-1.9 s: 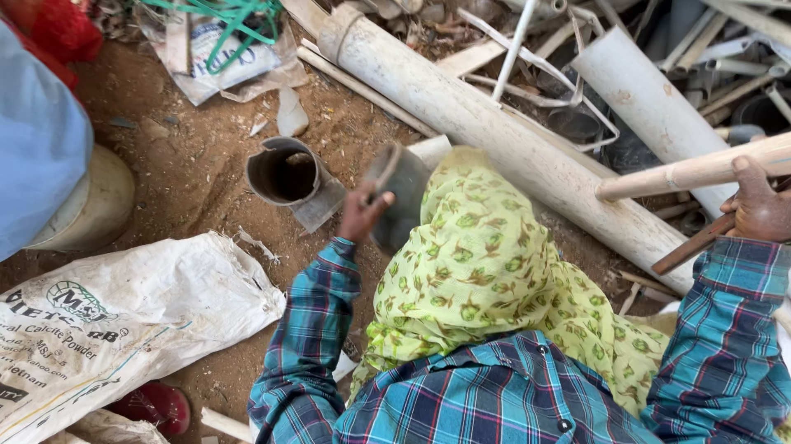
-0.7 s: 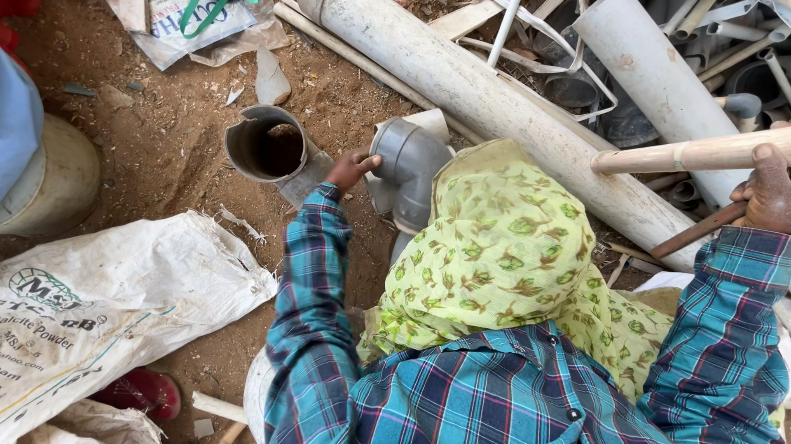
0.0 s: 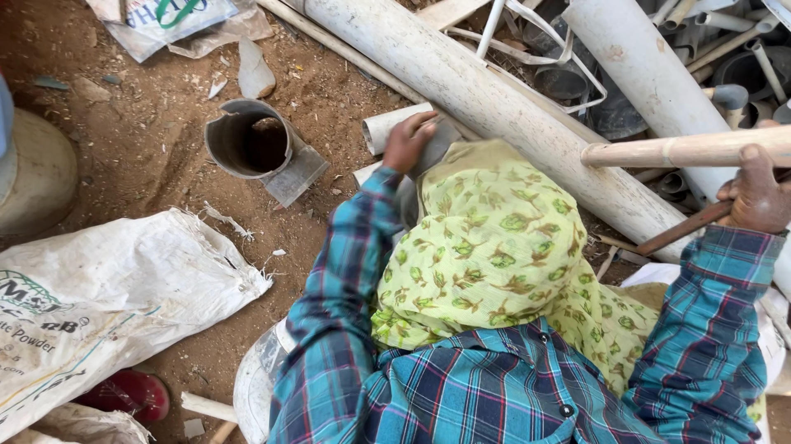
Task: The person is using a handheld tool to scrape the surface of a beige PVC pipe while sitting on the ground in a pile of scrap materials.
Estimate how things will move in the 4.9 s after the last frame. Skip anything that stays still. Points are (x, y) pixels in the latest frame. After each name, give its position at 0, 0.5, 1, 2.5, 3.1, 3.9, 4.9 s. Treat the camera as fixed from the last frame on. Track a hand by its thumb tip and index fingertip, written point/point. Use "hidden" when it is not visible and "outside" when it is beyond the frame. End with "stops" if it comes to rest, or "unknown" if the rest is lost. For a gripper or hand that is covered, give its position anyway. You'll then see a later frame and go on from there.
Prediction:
long beige PVC pipe: (698, 149) (694, 152) (740, 107) (535, 24) (481, 77) (388, 36) (380, 7)
red-bladed scraping tool with brown handle: (692, 224) (694, 224) (669, 214) (613, 211) (568, 197) (561, 204) (551, 175)
gray PVC elbow fitting: (426, 158) (377, 182) (362, 187) hidden hidden hidden hidden
left hand: (435, 125)/(437, 111) (355, 189)/(366, 182) (342, 205)/(350, 200) (606, 47)/(569, 1) (463, 35)/(442, 3) (430, 35)/(415, 26) (445, 20)/(371, 7)
right hand: (747, 151)/(767, 132) (744, 162)/(756, 139) (692, 134)/(777, 94) (637, 174)/(613, 173) (577, 181)/(577, 173) (564, 177)/(578, 155) (557, 160)/(577, 135)

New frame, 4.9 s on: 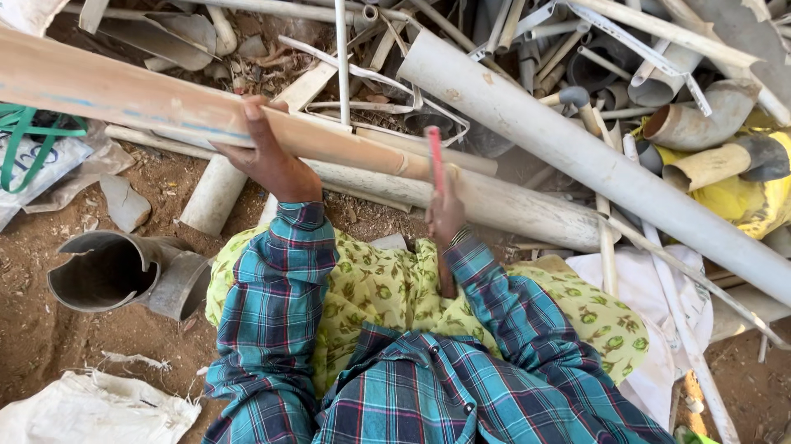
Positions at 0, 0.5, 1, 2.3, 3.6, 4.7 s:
long beige PVC pipe: (204, 118) (207, 127) (213, 131) (240, 114) (253, 127) (251, 126)
red-bladed scraping tool with brown handle: (440, 207) (451, 216) (434, 218) (442, 191) (458, 198) (450, 195)
left hand: (252, 117)/(208, 119) (237, 114)/(215, 101) (247, 120)/(228, 96) (400, 147)/(374, 123) (393, 156)/(374, 129) (390, 155)/(370, 124)

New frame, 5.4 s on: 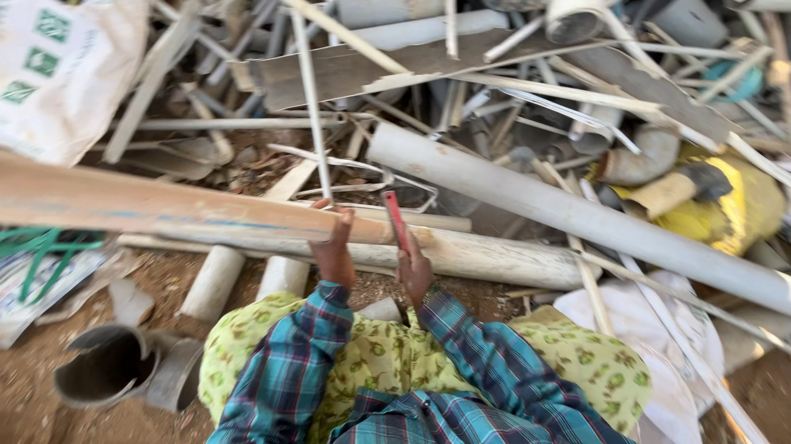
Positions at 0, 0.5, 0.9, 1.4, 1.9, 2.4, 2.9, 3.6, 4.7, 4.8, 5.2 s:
long beige PVC pipe: (210, 216) (256, 215) (240, 211) (230, 204) (230, 207) (238, 203) (251, 202) (248, 205) (243, 215) (244, 217) (257, 216)
red-bladed scraping tool with brown handle: (404, 247) (424, 243) (424, 245) (435, 251) (412, 247) (412, 240) (428, 245) (417, 238) (414, 241) (408, 240) (406, 242)
left hand: (350, 213)/(331, 200) (354, 215)/(333, 200) (364, 222)/(344, 201) (369, 221)/(348, 199) (358, 218)/(335, 199) (372, 226)/(338, 187) (367, 221)/(341, 184) (370, 220)/(323, 183) (370, 218)/(340, 193) (364, 213)/(339, 197) (356, 218)/(341, 205)
right hand: (406, 246)/(413, 222) (421, 243)/(425, 229) (420, 250)/(426, 230) (419, 249)/(421, 234) (409, 247)/(415, 225) (415, 243)/(421, 221) (422, 237)/(424, 220) (417, 241)/(422, 219) (417, 240)/(425, 220) (412, 240)/(421, 219) (412, 244)/(417, 220)

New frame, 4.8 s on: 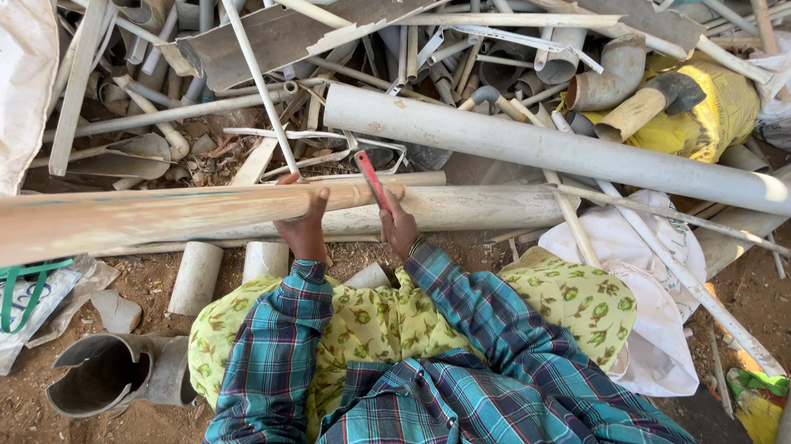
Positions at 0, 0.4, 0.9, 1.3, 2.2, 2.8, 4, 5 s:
long beige PVC pipe: (198, 212) (209, 208) (231, 218) (262, 216) (256, 219) (259, 220) (262, 237) (245, 219)
red-bladed scraping tool with brown handle: (384, 206) (382, 209) (402, 208) (400, 207) (407, 213) (375, 212) (384, 211) (385, 204)
left hand: (327, 187)/(298, 173) (318, 193)/(300, 182) (321, 199)/(303, 187) (323, 202)/(303, 186) (322, 209)/(299, 192) (332, 211)/(308, 192) (350, 232)/(327, 200) (335, 217)/(308, 184)
right hand: (388, 205)/(395, 182) (388, 210)/(390, 184) (394, 210)/(398, 188) (389, 212)/(393, 190) (388, 212)/(392, 191) (377, 215)/(377, 189) (383, 209)/(384, 184) (384, 210)/(389, 186)

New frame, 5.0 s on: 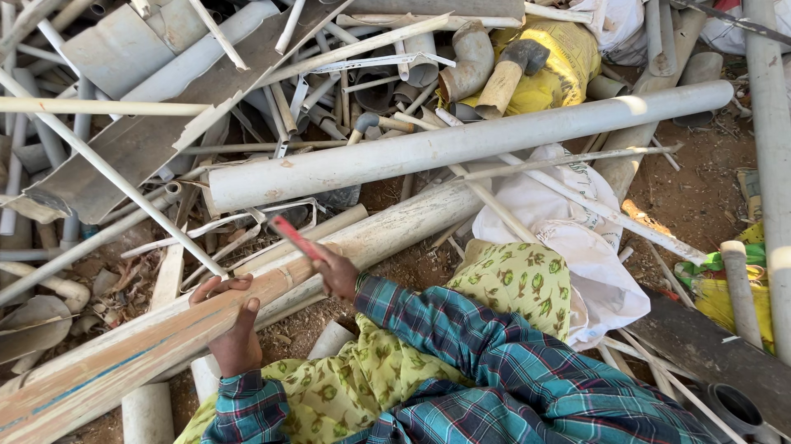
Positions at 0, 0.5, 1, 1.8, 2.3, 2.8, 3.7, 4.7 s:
long beige PVC pipe: (161, 345) (161, 340) (152, 341) (148, 339) (117, 355) (115, 355) (117, 354) (114, 361)
red-bladed scraping tool with brown handle: (316, 257) (338, 248) (332, 252) (339, 245) (324, 253) (321, 256) (333, 254) (343, 246)
left hand: (258, 300)/(219, 279) (250, 292)/(210, 276) (254, 292)/(214, 274) (256, 285)/(216, 269) (260, 282)/(220, 264) (254, 282)/(215, 265) (223, 286)/(187, 284) (223, 283)/(190, 284)
right hand: (317, 263)/(313, 238) (323, 260)/(322, 237) (322, 259)/(321, 236) (327, 256)/(324, 232) (320, 256)/(314, 232) (323, 257)/(317, 232) (333, 258)/(333, 235) (337, 252)/(333, 229)

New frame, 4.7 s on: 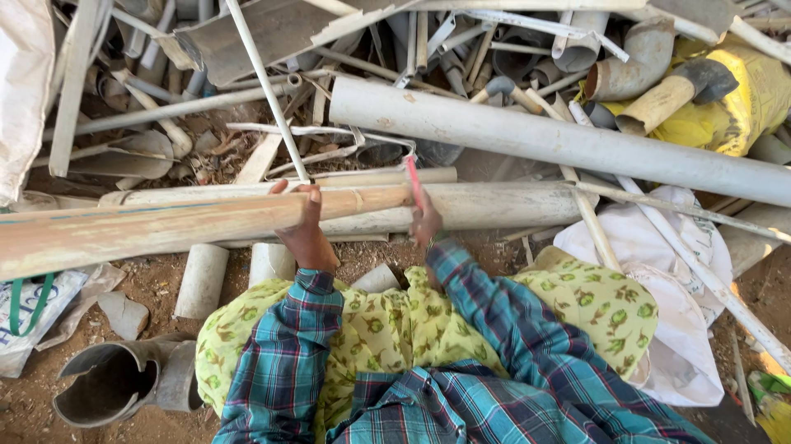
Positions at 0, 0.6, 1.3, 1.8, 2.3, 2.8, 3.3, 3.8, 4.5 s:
long beige PVC pipe: (204, 222) (201, 230) (207, 223) (203, 222) (174, 225) (212, 198) (204, 179) (202, 177) (227, 166)
red-bladed scraping tool with brown handle: (419, 203) (393, 210) (426, 211) (414, 213) (392, 206) (392, 213) (401, 210) stops
left hand: (316, 193)/(285, 180) (333, 197)/(301, 179) (330, 197)/(298, 179) (322, 196)/(289, 180) (315, 195)/(284, 182) (329, 198)/(304, 178) (343, 208)/(318, 175) (340, 213)/(318, 171) (356, 217)/(335, 170)
right hand: (412, 207)/(416, 183) (392, 213)/(394, 185) (413, 211)/(420, 186) (408, 215)/(415, 189) (390, 209)/(395, 180) (396, 217)/(395, 187) (397, 212)/(396, 184) (398, 210)/(395, 188) (402, 211)/(400, 185)

